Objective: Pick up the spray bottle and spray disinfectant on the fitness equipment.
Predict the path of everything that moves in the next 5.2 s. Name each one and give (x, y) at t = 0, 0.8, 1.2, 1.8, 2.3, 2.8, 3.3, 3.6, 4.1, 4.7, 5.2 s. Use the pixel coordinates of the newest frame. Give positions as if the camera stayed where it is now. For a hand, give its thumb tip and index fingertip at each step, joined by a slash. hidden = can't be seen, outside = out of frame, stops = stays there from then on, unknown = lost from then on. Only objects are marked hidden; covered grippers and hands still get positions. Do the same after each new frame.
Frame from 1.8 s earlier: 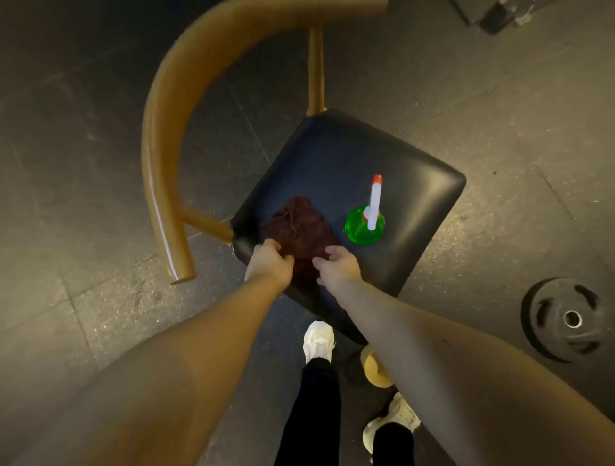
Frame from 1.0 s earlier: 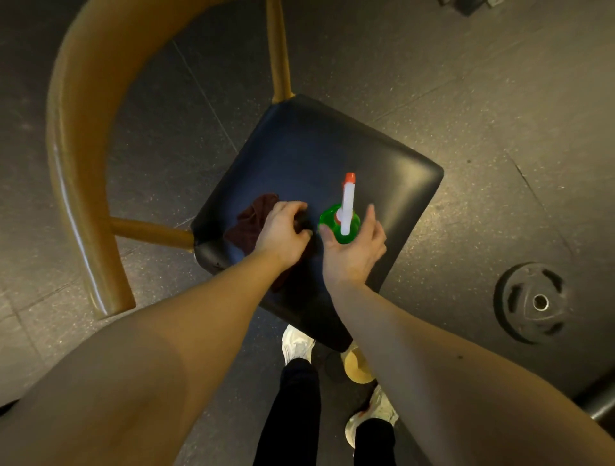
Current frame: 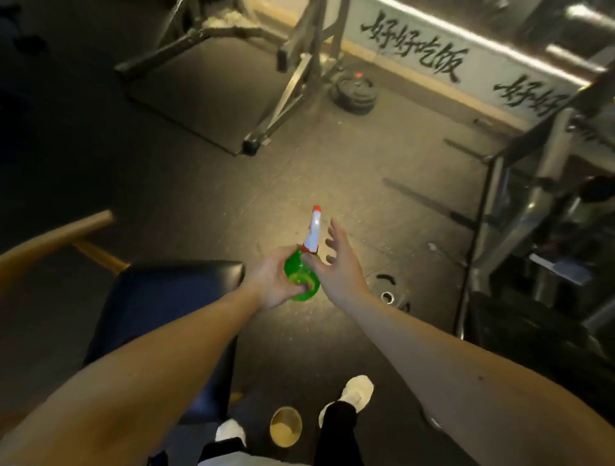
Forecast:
green spray bottle with white and orange nozzle: (304, 267) (574, 178) outside outside outside outside outside outside outside outside outside
left hand: (311, 290)/(304, 250) (573, 194)/(587, 167) (614, 118)/outside outside outside outside outside outside outside outside outside
right hand: (301, 254)/(331, 220) (606, 151)/(612, 138) outside outside outside outside outside outside outside outside outside

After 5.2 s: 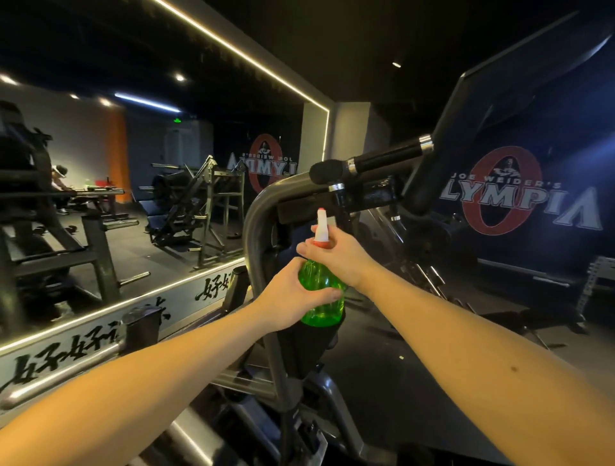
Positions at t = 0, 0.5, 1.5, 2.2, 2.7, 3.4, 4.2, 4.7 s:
green spray bottle with white and orange nozzle: (321, 282) (261, 278) (218, 327) (212, 392) (204, 415) outside outside outside
left hand: (341, 294)/(323, 266) (273, 283)/(267, 271) (225, 334)/(222, 325) (220, 400)/(210, 391) (216, 427)/(200, 411) outside outside outside
right hand: (298, 246)/(308, 232) (244, 241)/(255, 245) (205, 300)/(217, 305) (200, 362)/(214, 367) (190, 385)/(205, 384) outside outside outside

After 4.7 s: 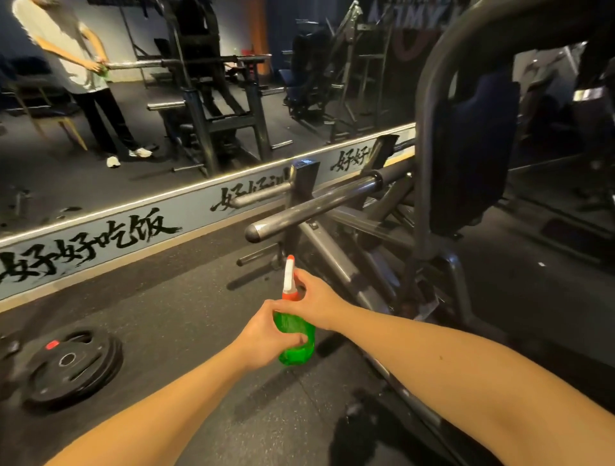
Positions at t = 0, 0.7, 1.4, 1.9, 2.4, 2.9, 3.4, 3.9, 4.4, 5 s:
green spray bottle with white and orange nozzle: (293, 324) (359, 256) (256, 167) (262, 169) (312, 167) (339, 143) (358, 117) (390, 64) (405, 59) (402, 63)
left hand: (304, 340)/(288, 307) (370, 271)/(354, 244) (265, 178)/(253, 162) (266, 180)/(274, 176) (310, 173)/(319, 173) (335, 150)/(344, 146) (351, 119)/(363, 121) (386, 69)/(393, 62) (399, 66)/(412, 50) (395, 73)/(412, 53)
right hand: (271, 304)/(282, 289) (347, 227)/(357, 227) (240, 144)/(253, 145) (251, 146)/(264, 150) (311, 148)/(321, 152) (341, 125)/(352, 130) (363, 98)/(371, 104) (394, 37)/(402, 44) (412, 27)/(427, 28) (406, 32)/(425, 29)

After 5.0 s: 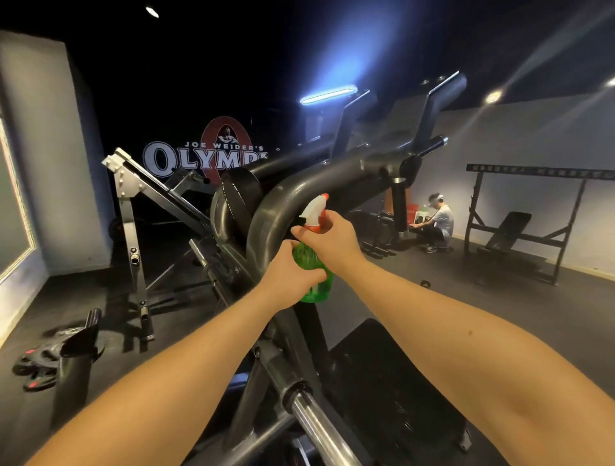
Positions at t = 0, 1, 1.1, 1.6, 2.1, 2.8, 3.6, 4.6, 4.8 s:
green spray bottle with white and orange nozzle: (311, 260) (231, 458) outside outside outside outside outside outside outside
left hand: (325, 274)/(306, 246) outside/(225, 445) outside/(222, 457) outside outside outside outside outside outside
right hand: (294, 229)/(308, 221) (213, 429)/(230, 425) (209, 442)/(226, 433) outside outside outside outside outside outside

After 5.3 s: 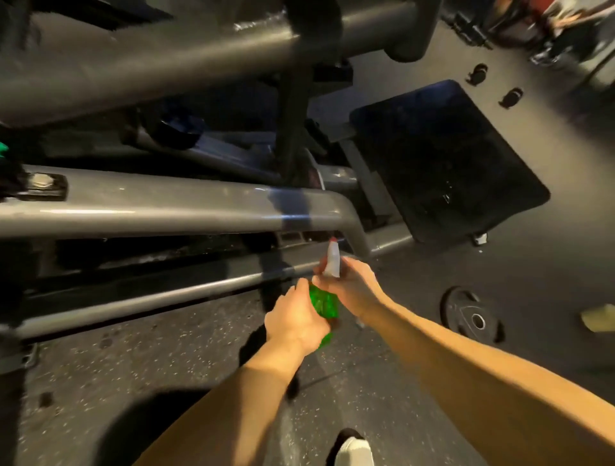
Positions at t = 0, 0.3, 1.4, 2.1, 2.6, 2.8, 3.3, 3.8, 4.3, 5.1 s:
green spray bottle with white and orange nozzle: (325, 303) (345, 300) (354, 315) (306, 330) (259, 345) (233, 353) (181, 377) (132, 441) (114, 426) outside
left hand: (336, 319)/(313, 293) (358, 315)/(339, 292) (367, 326)/(352, 306) (321, 336)/(302, 317) (274, 344)/(250, 332) (248, 352)/(223, 341) (199, 371)/(168, 366) (152, 424)/(119, 438) (138, 405)/(100, 419) outside
right hand: (314, 278)/(319, 272) (340, 282)/(342, 274) (351, 298)/(355, 295) (294, 315)/(302, 309) (237, 337)/(247, 330) (209, 349)/(216, 339) (152, 380)/(160, 365) outside/(102, 446) (74, 446)/(87, 420) outside

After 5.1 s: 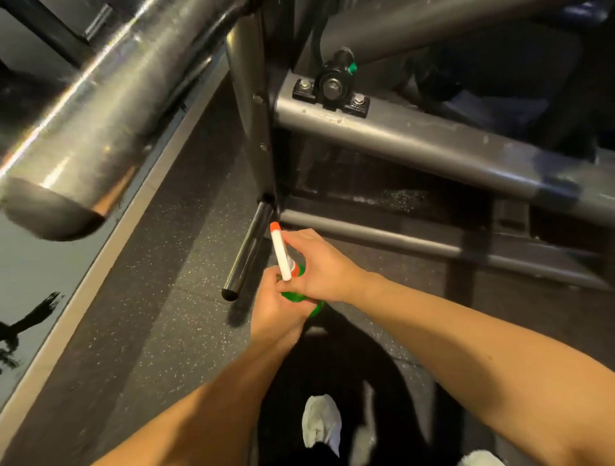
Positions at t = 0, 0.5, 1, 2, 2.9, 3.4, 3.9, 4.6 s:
green spray bottle with white and orange nozzle: (298, 286) (262, 350) outside outside outside (87, 47) (162, 137) (192, 187)
left hand: (318, 306)/(296, 277) (301, 380)/(281, 338) outside outside outside (57, 59)/(99, 51) (143, 146)/(165, 135) (182, 195)/(192, 184)
right hand: (278, 288)/(275, 241) (221, 342)/(252, 277) unknown

